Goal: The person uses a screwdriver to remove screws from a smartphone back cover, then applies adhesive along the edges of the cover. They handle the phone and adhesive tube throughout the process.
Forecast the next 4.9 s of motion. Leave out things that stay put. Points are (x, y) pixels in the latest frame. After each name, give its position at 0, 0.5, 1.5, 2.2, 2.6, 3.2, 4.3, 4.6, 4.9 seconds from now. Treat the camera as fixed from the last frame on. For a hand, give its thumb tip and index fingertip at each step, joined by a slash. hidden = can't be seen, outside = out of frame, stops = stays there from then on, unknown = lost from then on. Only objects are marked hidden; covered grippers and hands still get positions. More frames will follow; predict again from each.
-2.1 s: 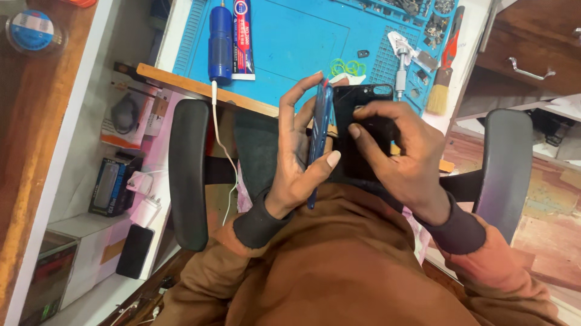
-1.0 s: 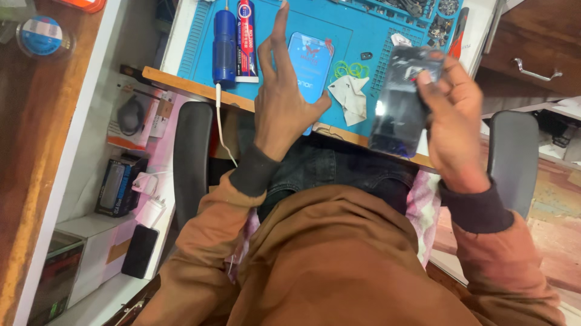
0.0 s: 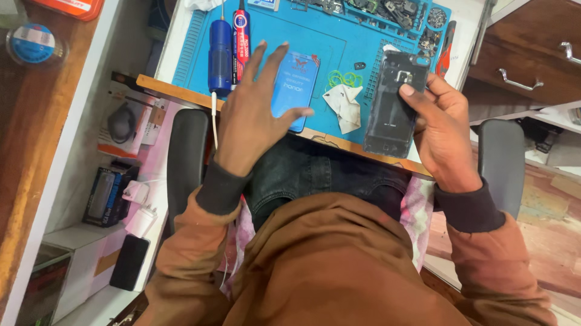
black phone back cover: (396, 104) (315, 94) (221, 78) (277, 141) (292, 145) (270, 142) (342, 109) (344, 121) (352, 126)
red and blue adhesive tube: (241, 45) (241, 45) (338, 17) (349, 169) (359, 160) (401, 129) (409, 98) (413, 97) (461, 77)
left hand: (312, 115)/(280, 44) (322, 78)/(317, 39) (202, 44)/(237, 30) (245, 97)/(291, 99) (259, 98)/(304, 94) (228, 98)/(255, 72) (314, 72)/(349, 51) (309, 75)/(357, 66) (375, 135)/(354, 69)
right hand: (404, 89)/(402, 70) (350, 49)/(342, 70) outside (337, 177)/(334, 155) (341, 172)/(340, 143) (389, 134)/(403, 102) (389, 109)/(403, 91) (408, 122)/(416, 72) (470, 86)/(474, 55)

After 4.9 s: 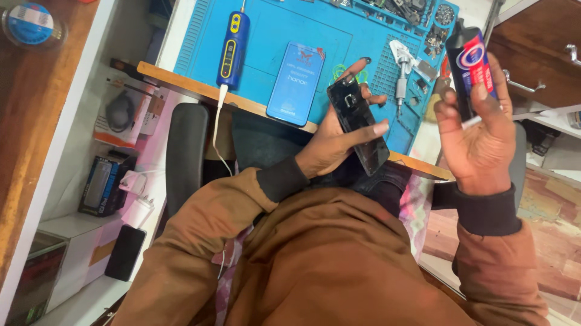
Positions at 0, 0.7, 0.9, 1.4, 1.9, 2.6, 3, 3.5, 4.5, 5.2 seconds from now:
black phone back cover: (358, 122) (370, 123) (363, 126) (359, 114) (362, 112) (363, 111) (363, 110) (364, 110) (366, 134) (366, 133)
red and blue adhesive tube: (472, 74) (435, 109) (425, 116) (404, 143) (397, 150) (399, 147) (401, 146) (402, 148) (420, 133) (421, 133)
left hand: (381, 132)/(361, 64) (387, 135)/(337, 58) (384, 133)/(374, 80) (380, 129)/(378, 98) stops
right hand: (481, 84)/(486, 51) (475, 94)/(443, 105) (451, 108)/(434, 108) (416, 155)/(402, 123) (407, 158)/(394, 129) (408, 154)/(395, 128) (412, 153)/(401, 128) (413, 149)/(396, 123) (433, 135)/(420, 112) (432, 135)/(421, 113)

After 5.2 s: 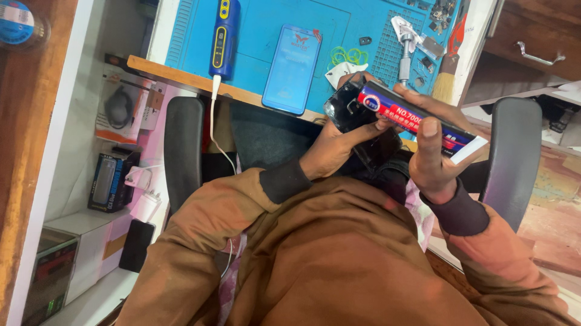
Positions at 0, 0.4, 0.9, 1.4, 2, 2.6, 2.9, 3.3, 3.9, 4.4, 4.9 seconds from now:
black phone back cover: (361, 121) (362, 121) (362, 120) (363, 120) (363, 119) (363, 120) (361, 119) (370, 115) (401, 131) (365, 118) (362, 109)
red and blue adhesive tube: (416, 119) (414, 121) (421, 115) (423, 114) (424, 112) (425, 112) (440, 112) (450, 83) (468, 75) (452, 111) (385, 144)
left hand: (381, 126)/(371, 81) (382, 126)/(373, 84) (383, 125)/(372, 78) (382, 126)/(372, 80) (380, 125)/(372, 79) (383, 122)/(375, 76) (382, 120)/(371, 76) (389, 131)/(375, 69) (374, 107)/(401, 86) (351, 94)/(387, 72) (348, 89)/(389, 66)
right hand: (427, 120)/(416, 98) (428, 123)/(414, 102) (433, 114)/(420, 94) (437, 115)/(422, 91) (436, 114)/(424, 93) (434, 115)/(422, 90) (461, 109)/(446, 91) (499, 95)/(456, 68) (516, 73)/(461, 72) (485, 112)/(449, 95) (396, 144)/(377, 125)

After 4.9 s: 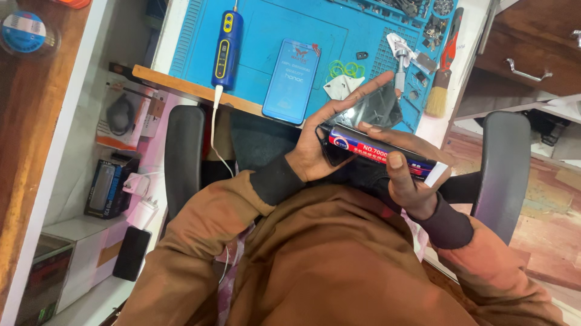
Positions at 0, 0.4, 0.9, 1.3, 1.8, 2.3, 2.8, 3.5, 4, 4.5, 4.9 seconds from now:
red and blue adhesive tube: (383, 154) (382, 153) (383, 153) (385, 152) (390, 151) (390, 150) (388, 148) (392, 147) (399, 142) (399, 144) (402, 140)
left hand: (347, 101)/(387, 79) (349, 98)/(388, 79) (351, 97)/(390, 78) (348, 98)/(387, 78) (350, 97)/(385, 73) (350, 98)/(385, 71) (348, 96)/(381, 72) (347, 96)/(382, 73) (348, 89)/(384, 73) (344, 86)/(384, 72) (342, 84)/(383, 71)
right hand: (394, 154)/(375, 135) (393, 154)/(376, 134) (396, 153)/(377, 132) (397, 152)/(379, 133) (405, 151)/(387, 132) (405, 150)/(387, 131) (400, 147)/(380, 130) (408, 146)/(389, 129) (416, 142)/(395, 125) (416, 142)/(396, 126) (421, 139)/(399, 123)

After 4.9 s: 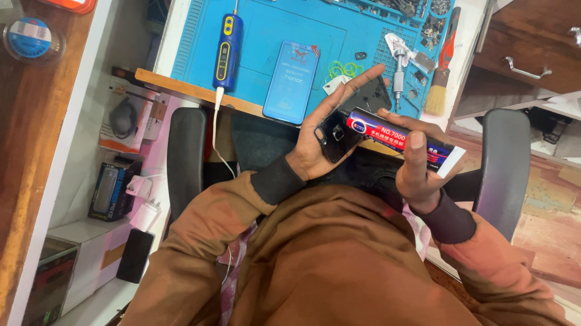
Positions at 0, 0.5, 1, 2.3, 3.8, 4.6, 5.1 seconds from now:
red and blue adhesive tube: (399, 138) (395, 142) (404, 133) (405, 133) (413, 128) (416, 123) (418, 123)
right hand: (418, 136)/(396, 121) (412, 138)/(392, 124) (418, 130)/(402, 117) (423, 130)/(405, 117) (428, 123)/(410, 114) (430, 119)/(416, 109) (433, 116)/(419, 113)

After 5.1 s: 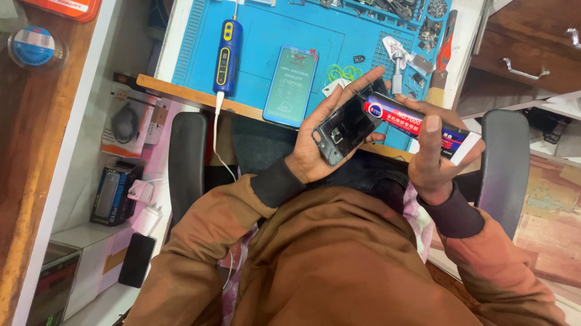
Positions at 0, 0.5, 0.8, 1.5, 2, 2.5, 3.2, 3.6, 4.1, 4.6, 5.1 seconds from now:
black phone back cover: (350, 122) (351, 121) (352, 121) (351, 122) (353, 122) (354, 122) (353, 122) (355, 122) (351, 126) (348, 126) (375, 134)
red and blue adhesive tube: (417, 123) (422, 119) (423, 119) (424, 119) (434, 111) (433, 112) (432, 112) (439, 109) (483, 90) (454, 94) (447, 121)
left hand: (336, 84)/(378, 73) (335, 85)/(376, 70) (335, 85)/(374, 71) (334, 85)/(376, 72) (334, 85)/(375, 76) (335, 85)/(377, 75) (334, 86)/(376, 77) (336, 85)/(378, 77) (352, 111)/(360, 67) (313, 84)/(348, 54) (347, 112)/(370, 67)
right hand: (432, 116)/(418, 113) (438, 112)/(426, 107) (438, 111)/(425, 105) (440, 111)/(438, 107) (448, 108)/(438, 102) (449, 105)/(438, 104) (448, 107)/(456, 103) (455, 107)/(476, 106) (528, 84)/(498, 68) (508, 93)/(455, 81) (489, 128)/(454, 104)

